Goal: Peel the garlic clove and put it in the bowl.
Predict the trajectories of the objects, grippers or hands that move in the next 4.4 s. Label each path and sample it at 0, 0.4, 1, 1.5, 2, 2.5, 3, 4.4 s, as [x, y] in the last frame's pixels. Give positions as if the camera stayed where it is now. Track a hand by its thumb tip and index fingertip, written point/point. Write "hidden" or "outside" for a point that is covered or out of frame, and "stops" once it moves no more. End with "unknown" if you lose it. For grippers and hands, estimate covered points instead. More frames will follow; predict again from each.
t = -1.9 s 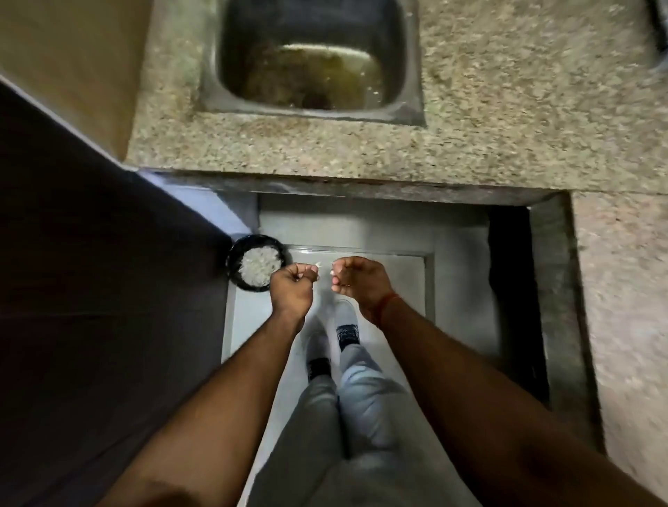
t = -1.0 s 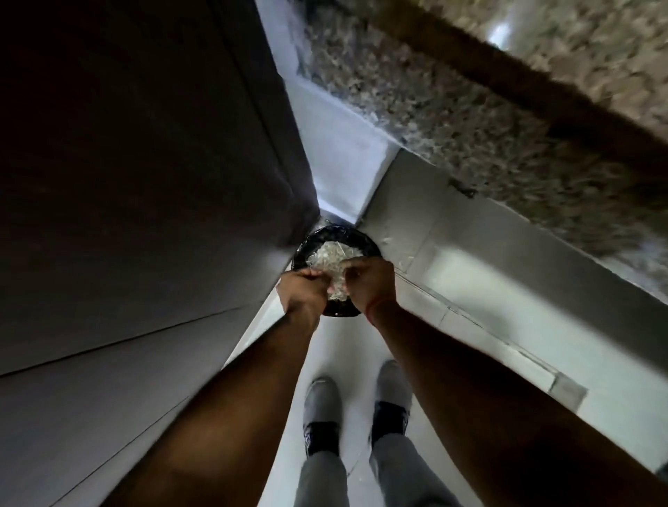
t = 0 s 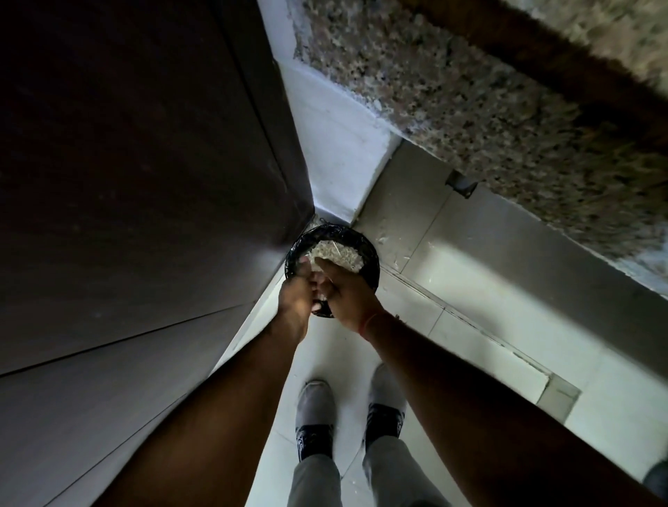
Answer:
left hand: [307, 258]/[325, 272] [323, 254]/[338, 260] [343, 304]/[350, 303] outside unknown
right hand: [323, 279]/[318, 260] [328, 272]/[330, 256] [372, 323]/[368, 285] outside unknown

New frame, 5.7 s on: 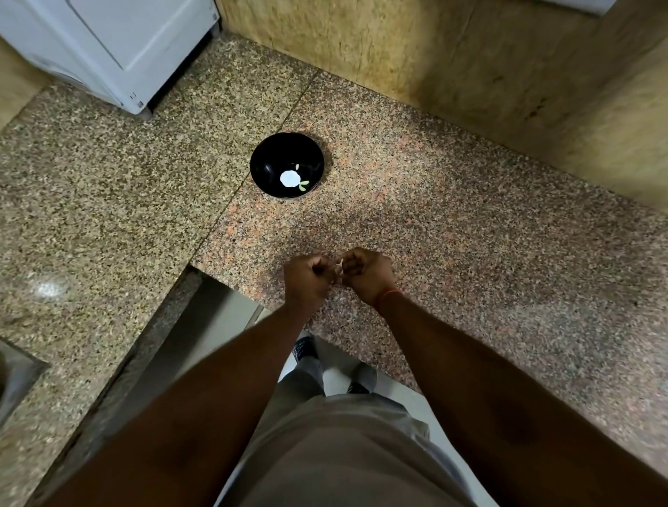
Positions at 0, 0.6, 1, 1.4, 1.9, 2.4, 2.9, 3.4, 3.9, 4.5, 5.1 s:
left hand: [337, 270]/[335, 272] [328, 266]/[332, 274] [330, 265]/[332, 268] [327, 271]/[328, 275] [324, 278]/[329, 269] [316, 289]/[322, 280] [331, 293]/[335, 298] [347, 327]/[346, 331] [344, 322]/[341, 331] [346, 318]/[338, 328] [344, 325]/[344, 330]
right hand: [342, 282]/[342, 267] [342, 281]/[345, 269] [341, 280]/[345, 266] [356, 273]/[354, 266] [346, 271]/[339, 267] [331, 280]/[334, 276] [352, 290]/[344, 279] [362, 324]/[356, 326] [361, 323]/[361, 331] [357, 319]/[363, 325] [360, 326]/[356, 321]

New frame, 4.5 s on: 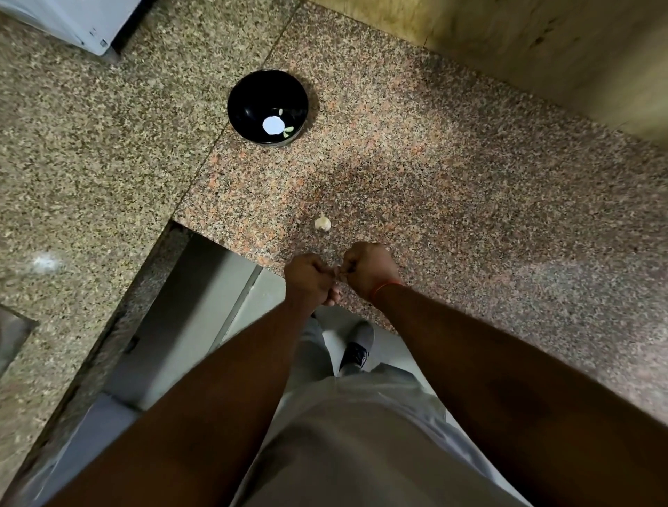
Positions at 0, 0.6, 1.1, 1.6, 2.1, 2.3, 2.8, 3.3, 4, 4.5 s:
garlic clove: [337, 272] [340, 272] [344, 271] [346, 268] [349, 264] [347, 261] [346, 256] [358, 256] stops
left hand: [336, 270]/[327, 279] [333, 277]/[333, 282] [336, 272]/[338, 278] [336, 269]/[341, 276] [343, 266]/[342, 267] [342, 265]/[342, 271] [336, 260]/[336, 262] [340, 257]/[341, 260] [351, 263]/[353, 267] [352, 259]/[354, 268]
right hand: [346, 271]/[352, 276] [350, 278]/[345, 272] [350, 273]/[348, 267] [352, 269]/[350, 264] [352, 264]/[351, 257] [353, 264]/[353, 258] [354, 259]/[355, 255] [360, 258]/[358, 252] [362, 266]/[360, 259] [365, 263]/[363, 256]

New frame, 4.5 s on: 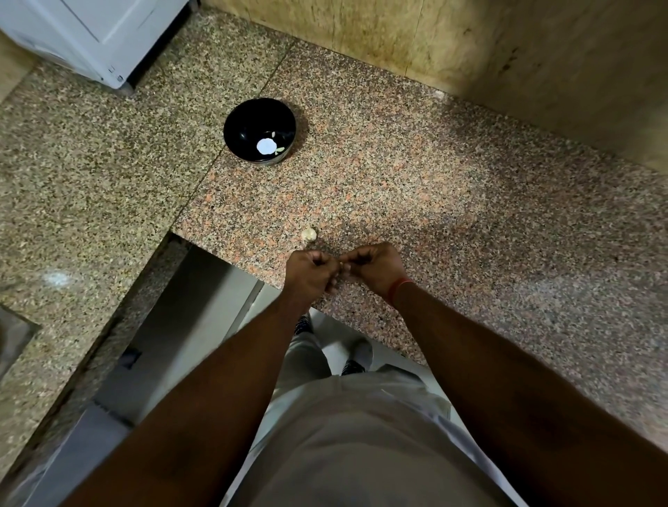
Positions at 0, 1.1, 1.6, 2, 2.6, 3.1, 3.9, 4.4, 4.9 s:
garlic clove: [342, 262] [345, 257] [341, 274] [342, 278] [342, 274] [341, 270] [340, 256] [339, 255] [345, 252]
left hand: [335, 267]/[336, 275] [335, 263]/[336, 266] [332, 276]/[329, 286] [333, 283]/[329, 290] [333, 277]/[336, 285] [333, 269]/[334, 284] [334, 262]/[339, 269] [326, 263]/[331, 272] [331, 260]/[331, 257]
right hand: [347, 270]/[345, 264] [349, 258]/[350, 255] [349, 274]/[346, 274] [357, 277]/[347, 277] [352, 275]/[347, 272] [347, 272]/[346, 267] [346, 263]/[342, 258] [346, 257]/[347, 250] [346, 260]/[343, 263]

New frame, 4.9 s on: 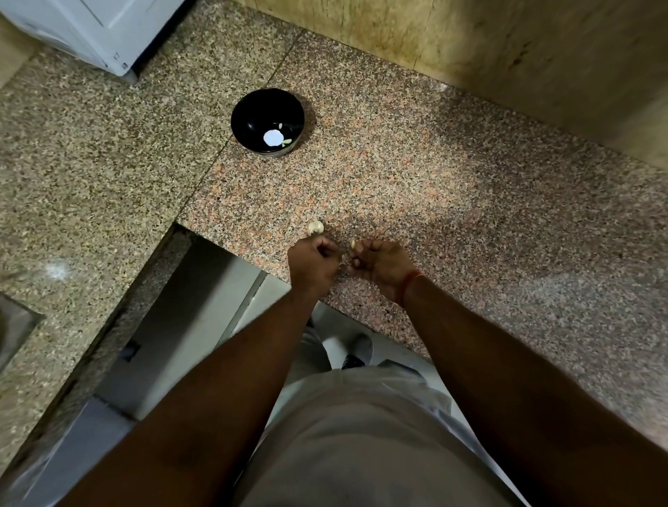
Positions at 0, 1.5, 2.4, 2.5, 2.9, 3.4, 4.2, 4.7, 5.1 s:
garlic clove: [353, 245] [365, 231] stops
bits of garlic peel: [343, 261] [343, 261] hidden hidden hidden hidden [146, 487] hidden hidden
left hand: [339, 253]/[339, 250] [327, 259]/[332, 257] [314, 282]/[323, 283] [315, 285]/[321, 289] [299, 309]/[302, 311] [139, 467]/[136, 467] [151, 491]/[151, 489] [140, 494]/[150, 480] [127, 499]/[133, 488]
right hand: [354, 253]/[351, 255] [374, 236]/[370, 230] [364, 270]/[351, 269] [368, 278]/[355, 274] [325, 303]/[322, 301] [152, 449]/[143, 444] [151, 471]/[142, 477] [167, 479]/[160, 476] [160, 476]/[150, 469]

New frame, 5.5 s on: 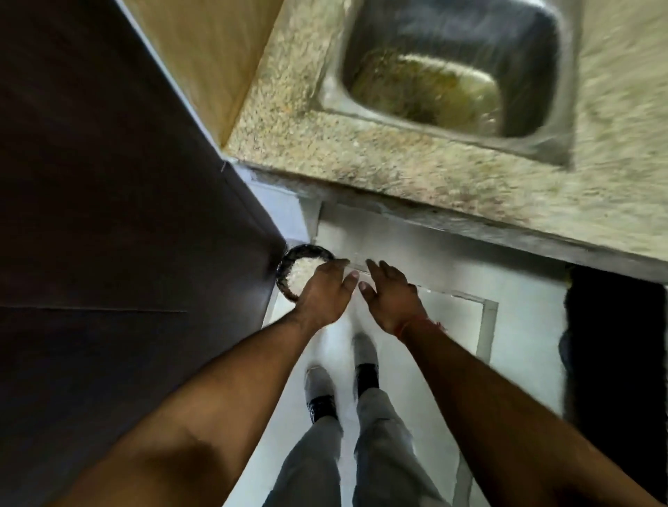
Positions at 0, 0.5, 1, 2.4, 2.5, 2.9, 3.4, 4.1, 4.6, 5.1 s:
left hand: [353, 276]/[347, 273] outside outside outside outside outside outside outside outside outside
right hand: [363, 282]/[371, 259] outside outside outside outside outside outside outside outside outside

